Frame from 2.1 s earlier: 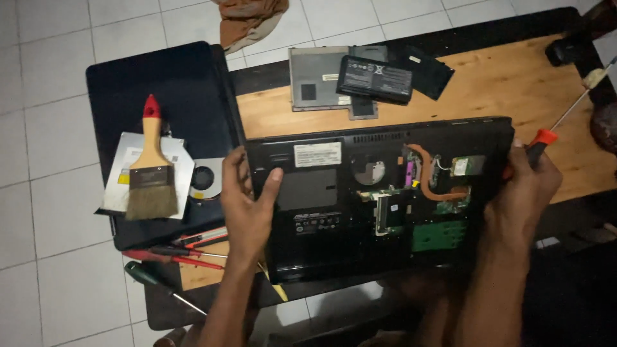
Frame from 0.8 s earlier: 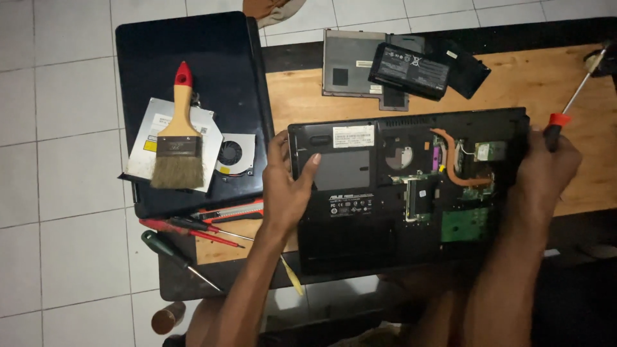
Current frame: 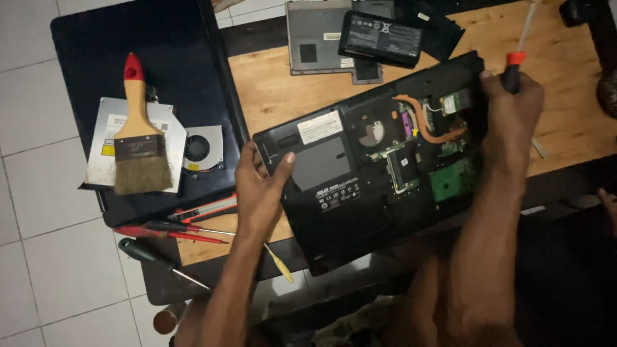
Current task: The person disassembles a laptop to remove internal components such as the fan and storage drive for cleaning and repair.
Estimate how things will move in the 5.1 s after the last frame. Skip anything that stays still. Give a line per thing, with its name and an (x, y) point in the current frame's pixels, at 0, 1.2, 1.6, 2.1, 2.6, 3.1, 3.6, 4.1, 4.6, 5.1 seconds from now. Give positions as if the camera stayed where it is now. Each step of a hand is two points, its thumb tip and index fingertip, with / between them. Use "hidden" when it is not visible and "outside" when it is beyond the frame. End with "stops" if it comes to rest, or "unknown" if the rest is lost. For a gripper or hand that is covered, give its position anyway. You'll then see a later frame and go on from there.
black opened ASUS laptop: (381, 162) (388, 170) (391, 179) (409, 188) (367, 149) (392, 149) (390, 146) stops
orange and black screwdriver: (517, 57) (519, 64) (491, 46) (616, 133) (508, 149) (523, 134) (530, 111) (495, 92) (477, 85) (472, 86)
left hand: (292, 160)/(275, 138) (292, 221)/(305, 183) (329, 243)/(346, 210) (347, 267)/(353, 220) (353, 248)/(344, 200) (368, 261)/(364, 208) (363, 232)/(356, 198) (367, 233)/(362, 226) (369, 227)/(370, 218) (365, 227)/(365, 218)
right hand: (490, 77)/(491, 85) (479, 106)/(496, 102) (457, 101)/(477, 85) outside (485, 138)/(485, 136) (504, 122)/(504, 121) (513, 94)/(513, 97) (477, 74)/(483, 80) (458, 71)/(463, 74) (457, 76)/(467, 80)

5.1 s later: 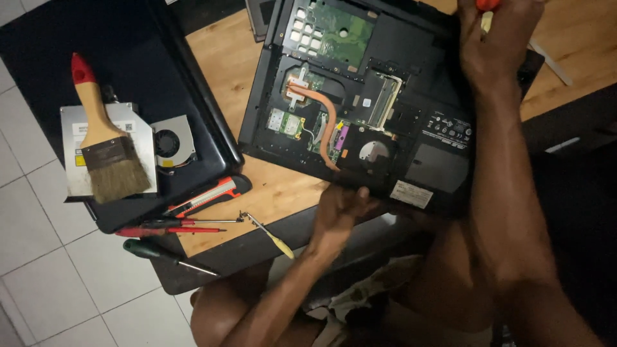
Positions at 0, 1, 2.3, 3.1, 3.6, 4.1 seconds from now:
black opened ASUS laptop: (384, 99) (383, 101) (381, 99) (374, 111) (349, 112) (300, 125)
orange and black screwdriver: (488, 6) outside (453, 2) (417, 27) (490, 9) (373, 47)
left hand: (366, 195)/(367, 184) (382, 206)/(387, 199) (387, 189)/(397, 194) (401, 197)/(415, 205) (295, 163)/(296, 151) (281, 153)/(284, 143)
right hand: outside outside outside (403, 33)/(411, 22) (452, 40)/(465, 31) (414, 31)/outside

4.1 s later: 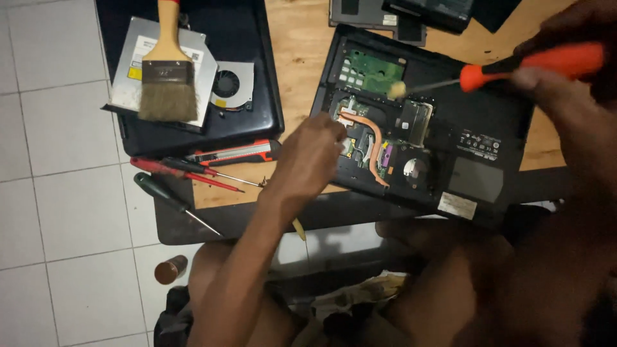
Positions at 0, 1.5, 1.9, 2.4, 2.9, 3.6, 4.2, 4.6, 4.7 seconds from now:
orange and black screwdriver: (471, 78) (441, 96) (410, 109) (399, 114) (395, 118) (372, 133) (371, 129) (395, 119) (414, 114)
left hand: (334, 150)/(338, 141) (380, 194)/(387, 179) (325, 136)/(332, 133) (338, 141)/(351, 135) (338, 139)/(351, 137) (352, 144)/(360, 138) (362, 140)/(368, 131) (334, 139)/(359, 121) (329, 147)/(345, 128)
right hand: (516, 76)/(546, 30) (485, 68)/(515, 44) (442, 87)/(459, 66) (422, 88)/(437, 76) (409, 109)/(424, 89) (418, 147)/(373, 111) (481, 147)/(456, 133) (420, 126)/(441, 80) (444, 116)/(475, 68)

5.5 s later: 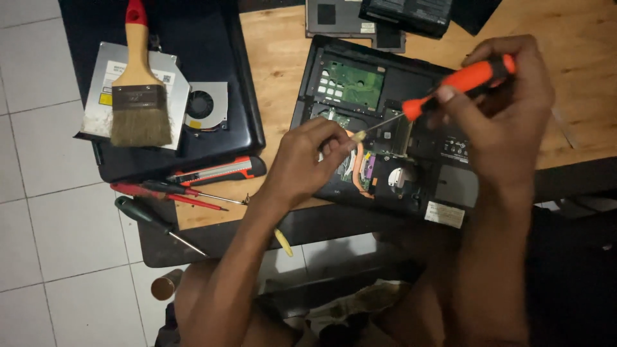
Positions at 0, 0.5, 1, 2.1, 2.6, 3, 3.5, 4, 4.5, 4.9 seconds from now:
orange and black screwdriver: (413, 109) (451, 109) (446, 108) (449, 110) (451, 110) (448, 111) (453, 111) (474, 100) (482, 93) (463, 99)
small green Wi-Fi card: hidden hidden hidden hidden hidden (322, 160) (301, 159) (231, 114) (230, 192) (216, 181)
left hand: (347, 148)/(343, 148) (334, 171)/(344, 167) (328, 171)/(339, 158) (327, 166)/(338, 153) (337, 164)/(344, 149) (319, 173)/(327, 151) (308, 166)/(308, 139) (221, 118)/(222, 86) (213, 187)/(219, 175) (200, 185)/(193, 182)
right hand: (449, 87)/(484, 55) (483, 77)/(520, 46) (477, 76)/(510, 49) (477, 78)/(507, 49) (481, 78)/(511, 49) (474, 80)/(503, 50) (485, 84)/(513, 51) (515, 77)/(538, 42) (530, 63)/(540, 33) (500, 73)/(526, 39)

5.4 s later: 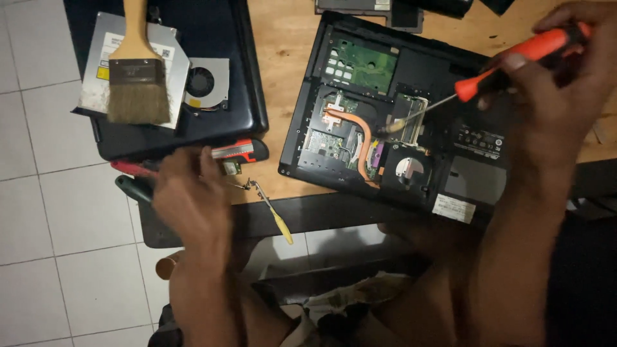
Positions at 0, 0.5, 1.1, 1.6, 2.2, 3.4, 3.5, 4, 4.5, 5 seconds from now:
black opened ASUS laptop: (410, 120) (410, 120) (410, 120) (425, 120) (421, 117) (416, 117) (415, 117) (416, 120) (416, 119) (429, 128)
orange and black screwdriver: (467, 90) (396, 86) (393, 94) (520, 96) (551, 94) (546, 87) (548, 88) (556, 95) (538, 102) (545, 114)
left hand: (210, 155)/(206, 158) (279, 61)/(288, 50) (248, 92)/(255, 77) (280, 119)/(292, 99) (284, 174)/(279, 157) (276, 170)/(278, 160) (275, 170)/(277, 160) (276, 164)/(278, 157) (272, 165)/(277, 156) (266, 157)/(274, 152)
right hand: (514, 61)/(550, 25) (433, 76)/(473, 40) (426, 58)/(450, 26) (549, 48)/(555, 33) (593, 47)/(594, 42) (590, 36)/(607, 34) (590, 39)/(605, 38) (600, 52)/(615, 48) (565, 57)/(568, 57) (573, 69)/(578, 67)

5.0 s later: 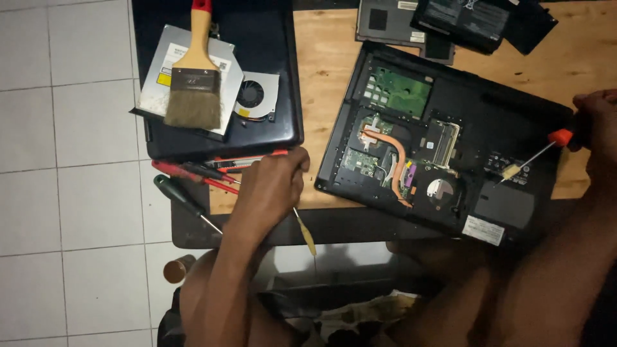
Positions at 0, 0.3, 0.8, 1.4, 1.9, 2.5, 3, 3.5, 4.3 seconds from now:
black opened ASUS laptop: (444, 147) (434, 141) (439, 140) (437, 139) (440, 140) (432, 136) stops
orange and black screwdriver: (560, 138) (552, 131) (541, 136) (539, 122) (546, 116) (549, 102) (555, 122) (550, 105) (541, 106)
left hand: (294, 174)/(302, 169) (300, 179)/(300, 175) (309, 157)/(311, 146) (324, 153)/(318, 156) (333, 161)/(319, 171) (367, 134)/(372, 104) (357, 135)/(370, 115) (349, 114)/(359, 107) (361, 136)/(370, 120)
right hand: (588, 97)/(593, 95) (580, 95)/(597, 89) (562, 99)/(565, 99) (567, 84)/(561, 80) (583, 75)/(577, 68) (609, 61)/outside (594, 68)/(595, 63) (612, 65)/outside (611, 68)/(587, 79)

